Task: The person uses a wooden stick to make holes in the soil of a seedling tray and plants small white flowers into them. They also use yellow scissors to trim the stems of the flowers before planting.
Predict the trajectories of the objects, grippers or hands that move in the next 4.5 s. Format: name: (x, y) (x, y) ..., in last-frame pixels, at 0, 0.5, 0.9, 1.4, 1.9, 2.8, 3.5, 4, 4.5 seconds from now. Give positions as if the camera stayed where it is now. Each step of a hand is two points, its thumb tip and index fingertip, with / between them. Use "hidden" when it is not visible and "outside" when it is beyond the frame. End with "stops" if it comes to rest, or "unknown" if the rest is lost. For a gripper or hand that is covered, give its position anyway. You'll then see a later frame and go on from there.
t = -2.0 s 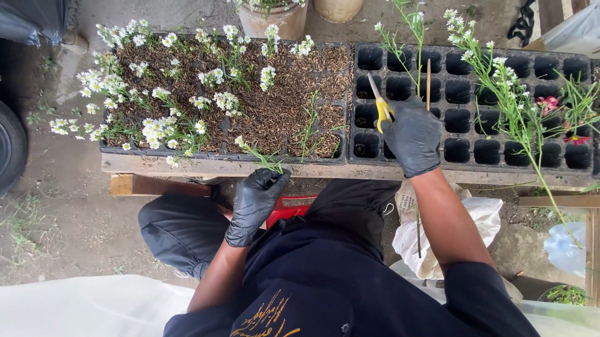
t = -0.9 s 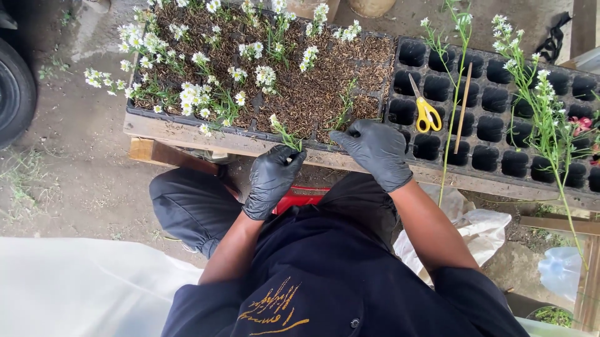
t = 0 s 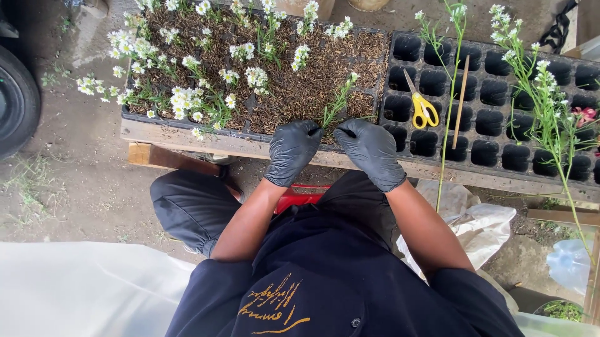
wooden stick: (460, 102) (460, 102) (460, 102) (460, 102) (463, 98) (346, 114) (300, 127) (285, 138) (325, 128)
small bunch of white flower cuttings: (337, 103) (343, 93) (326, 114) (285, 112) (254, 124) (224, 140) (226, 143) (224, 143) (216, 140)
left hand: (319, 133)/(317, 132) (322, 126)/(322, 121) (307, 130)/(305, 126) (286, 131)/(280, 127) (265, 138)/(260, 136) (246, 146)/(236, 144) (247, 153)/(234, 148) (247, 154)/(235, 150) (244, 146)/(234, 147)
right hand: (337, 133)/(337, 128) (333, 125)/(335, 118) (305, 127)/(310, 112) (370, 117)/(373, 100) (457, 115)/(475, 119) (364, 148)/(365, 136) (318, 162)/(315, 142) (311, 166)/(304, 148) (336, 143)/(336, 130)

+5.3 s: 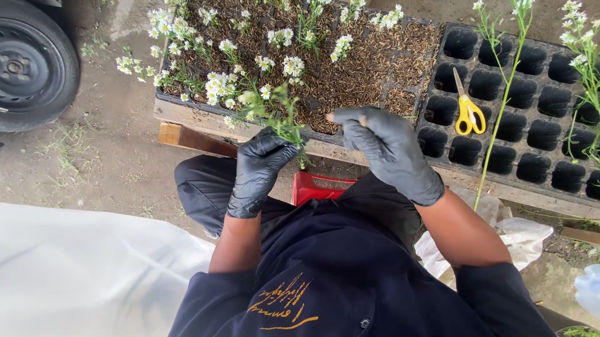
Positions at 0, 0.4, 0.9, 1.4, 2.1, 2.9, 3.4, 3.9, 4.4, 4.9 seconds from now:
wooden stick: (347, 119) (334, 139) (332, 138) (336, 111) (330, 117) (336, 115) (334, 117) (349, 108) (345, 115) (337, 116)
small bunch of white flower cuttings: (280, 116) (309, 124) (301, 119) (253, 115) (270, 117) (282, 105) (288, 101) (294, 102) stops
left hand: (306, 147)/(297, 141) (324, 166)/(320, 157) (319, 155)/(310, 144) (275, 128)/(264, 125) (290, 128)/(280, 123) (296, 117)/(290, 114) (295, 114)/(289, 116) (296, 118)/(292, 118) (294, 119)/(291, 118) (293, 121)/(288, 122)
right hand: (347, 126)/(337, 120) (320, 157)/(323, 153) (315, 145)/(313, 135) (350, 107)/(344, 108) (335, 115)/(335, 119) (334, 115)/(335, 118) (333, 117)/(332, 120) (368, 122)/(358, 116) (371, 128)/(362, 118) (369, 129)/(360, 123)

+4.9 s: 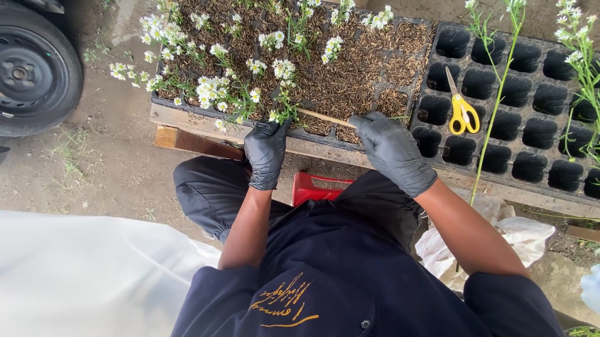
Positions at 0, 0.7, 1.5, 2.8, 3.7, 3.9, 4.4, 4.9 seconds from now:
wooden stick: (326, 118) (348, 100) (330, 130) (325, 148) (313, 153) (324, 145) (314, 124) (326, 140)
left hand: (286, 123)/(281, 124) (285, 125)/(280, 129) (283, 126)/(279, 127) (297, 134)/(284, 128) (287, 129)/(283, 129) (297, 131)/(285, 129) (289, 130)/(281, 131) (280, 131)/(278, 127)
right hand: (360, 130)/(351, 125) (378, 123)/(372, 114) (346, 165)/(340, 146) (340, 183)/(337, 166) (332, 184)/(329, 168) (344, 179)/(339, 163) (337, 153)/(331, 136) (353, 167)/(347, 151)

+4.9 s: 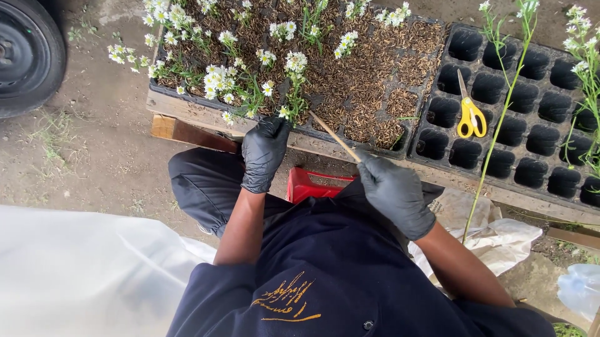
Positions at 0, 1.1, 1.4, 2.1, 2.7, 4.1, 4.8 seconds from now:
wooden stick: (336, 138) (348, 138) (333, 135) (330, 120) (343, 136) (346, 108) (398, 113)
left hand: (287, 125)/(284, 121) (285, 120)/(283, 112) (289, 123)/(287, 118) (287, 123)/(285, 109) (297, 126)/(290, 117) (325, 146)/(325, 143) (353, 165)/(354, 161)
right hand: (361, 166)/(356, 150) (375, 170)/(371, 156) (359, 163)/(355, 147) (358, 139)/(353, 127) (371, 162)/(365, 149) (384, 136)/(374, 123) (424, 149)/(426, 132)

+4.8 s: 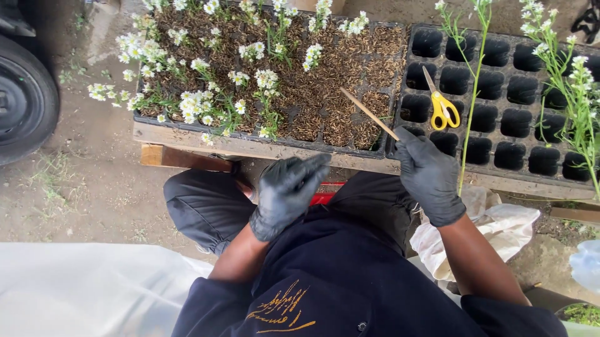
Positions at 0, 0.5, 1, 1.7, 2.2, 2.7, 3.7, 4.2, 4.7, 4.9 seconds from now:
wooden stick: (370, 114) (421, 124) (444, 143) (462, 94) (434, 81) (513, 119) (477, 148) (464, 172) (483, 153) (590, 148)
right hand: (400, 146)/(399, 129) (442, 161)/(444, 150) (458, 182)/(455, 172) (448, 129)/(443, 116) (439, 108)/(442, 102) (506, 141)/(515, 139) (473, 160)/(483, 161) (461, 177)/(470, 175) (486, 164)/(496, 162) (566, 163)/(584, 163)

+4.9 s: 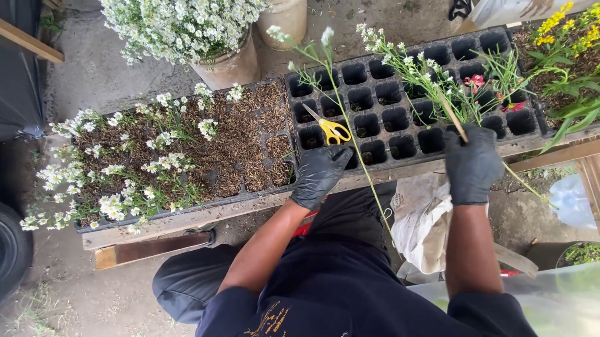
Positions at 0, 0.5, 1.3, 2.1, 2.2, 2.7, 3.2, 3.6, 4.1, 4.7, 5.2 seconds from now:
yellow-handled scissors: (328, 127) (328, 127) (328, 127) (328, 127) (328, 127) (328, 127) (328, 127) (324, 126) (323, 126) (351, 98) (307, 208)
wooden stick: (453, 117) (466, 118) (449, 128) (405, 134) (420, 117) (405, 97) (399, 92) (411, 107) stops
long bushy white flower stem: (448, 101) (446, 89) (394, 93) (358, 105) (353, 107) (334, 119) (321, 123) (299, 137) (292, 139) (298, 133) (300, 130)
left hand: (350, 151)/(347, 150) (339, 142)/(337, 140) (312, 81)/(307, 71) (309, 80)/(308, 76) (309, 79)/(306, 77) (299, 87)/(294, 87) (283, 97)/(278, 97) (252, 113)/(251, 112) (246, 117)/(244, 116) (252, 100)/(251, 105) (255, 96)/(251, 97)
right hand: (446, 134)/(460, 129) (472, 130)/(478, 128) (441, 147)/(443, 138) (406, 143)/(412, 141) (419, 132)/(423, 132) (416, 107)/(419, 101) (401, 111)/(403, 99) (333, 141)/(329, 127) (328, 140)/(329, 128) (342, 118)/(351, 95) (311, 231)/(299, 205)

